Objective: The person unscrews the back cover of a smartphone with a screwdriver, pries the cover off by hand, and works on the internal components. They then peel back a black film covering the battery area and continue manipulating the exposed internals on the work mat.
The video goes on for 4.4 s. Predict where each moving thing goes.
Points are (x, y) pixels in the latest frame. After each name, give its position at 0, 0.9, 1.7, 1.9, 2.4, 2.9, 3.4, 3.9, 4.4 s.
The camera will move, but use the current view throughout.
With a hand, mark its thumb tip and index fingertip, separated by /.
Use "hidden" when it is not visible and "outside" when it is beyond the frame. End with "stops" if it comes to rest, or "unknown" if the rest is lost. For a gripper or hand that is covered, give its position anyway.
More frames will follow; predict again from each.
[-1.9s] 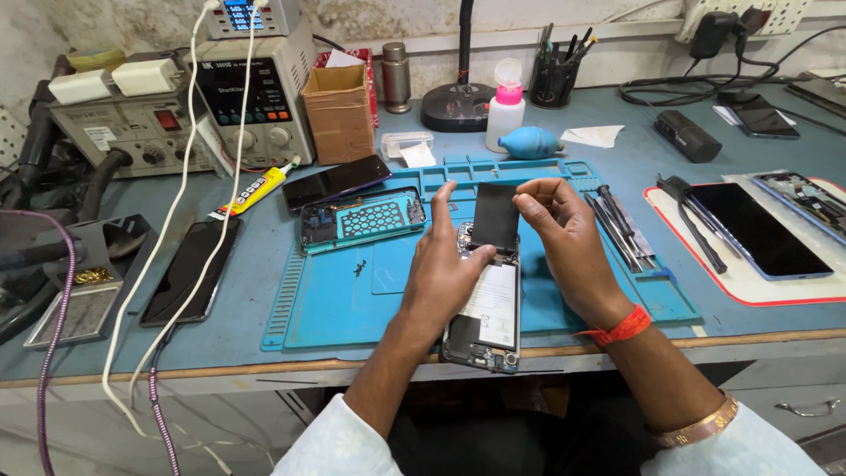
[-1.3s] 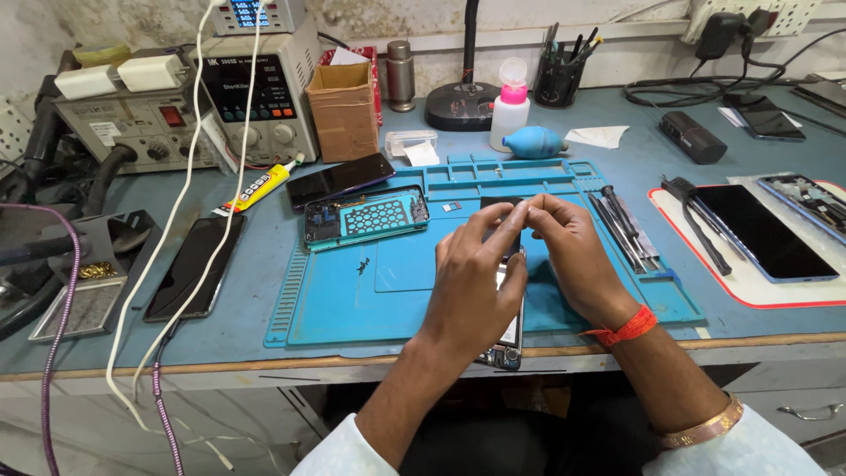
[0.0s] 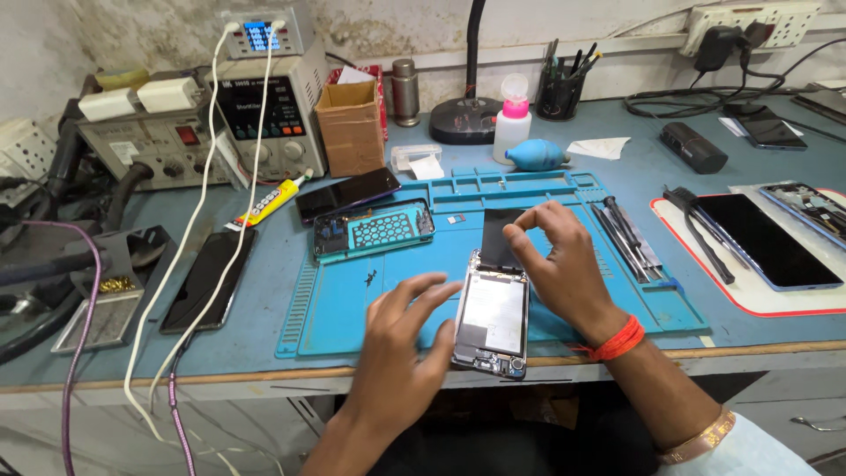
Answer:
white charging cable: (225, 278) (225, 278) (229, 261) (240, 263) (240, 269) (136, 274) (254, 295) (234, 291) (256, 293)
left hand: (448, 330)/(454, 289) (235, 352)/(232, 315) (229, 322)/(214, 320) (244, 327)/(233, 333) (274, 314)/(264, 265) (194, 301)/(185, 286) (345, 360)/(314, 319) (469, 406)/(467, 390) (447, 393)/(444, 379)
right hand: (507, 234)/(521, 237) (498, 244)/(509, 245) (500, 246)/(511, 246) (498, 243)/(509, 242) (330, 427)/(330, 363) unknown

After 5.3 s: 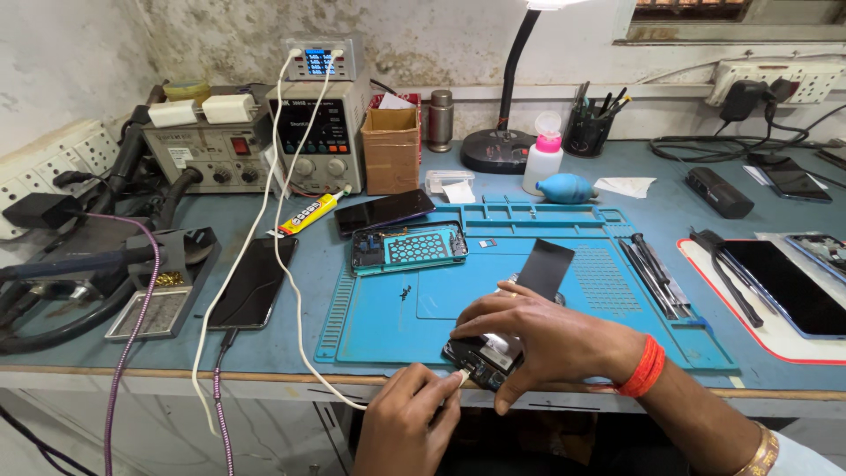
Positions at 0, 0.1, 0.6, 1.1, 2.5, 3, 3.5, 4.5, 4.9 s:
left hand: (456, 398)/(457, 376) (456, 397)/(458, 375) (459, 396)/(463, 375) (482, 411)/(463, 345) (508, 399)/(474, 339) stops
right hand: (504, 418)/(456, 339) (503, 420)/(455, 340) (497, 419)/(450, 340) (549, 358)/(545, 313) (546, 346)/(544, 317) stops

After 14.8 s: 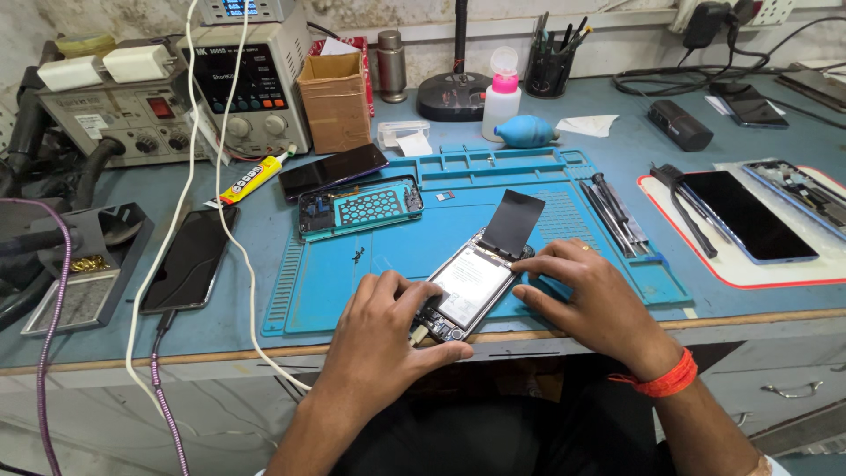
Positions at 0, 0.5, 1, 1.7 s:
left hand: (469, 357)/(434, 290) (468, 355)/(435, 288) (465, 355)/(433, 290) (434, 338)/(413, 332)

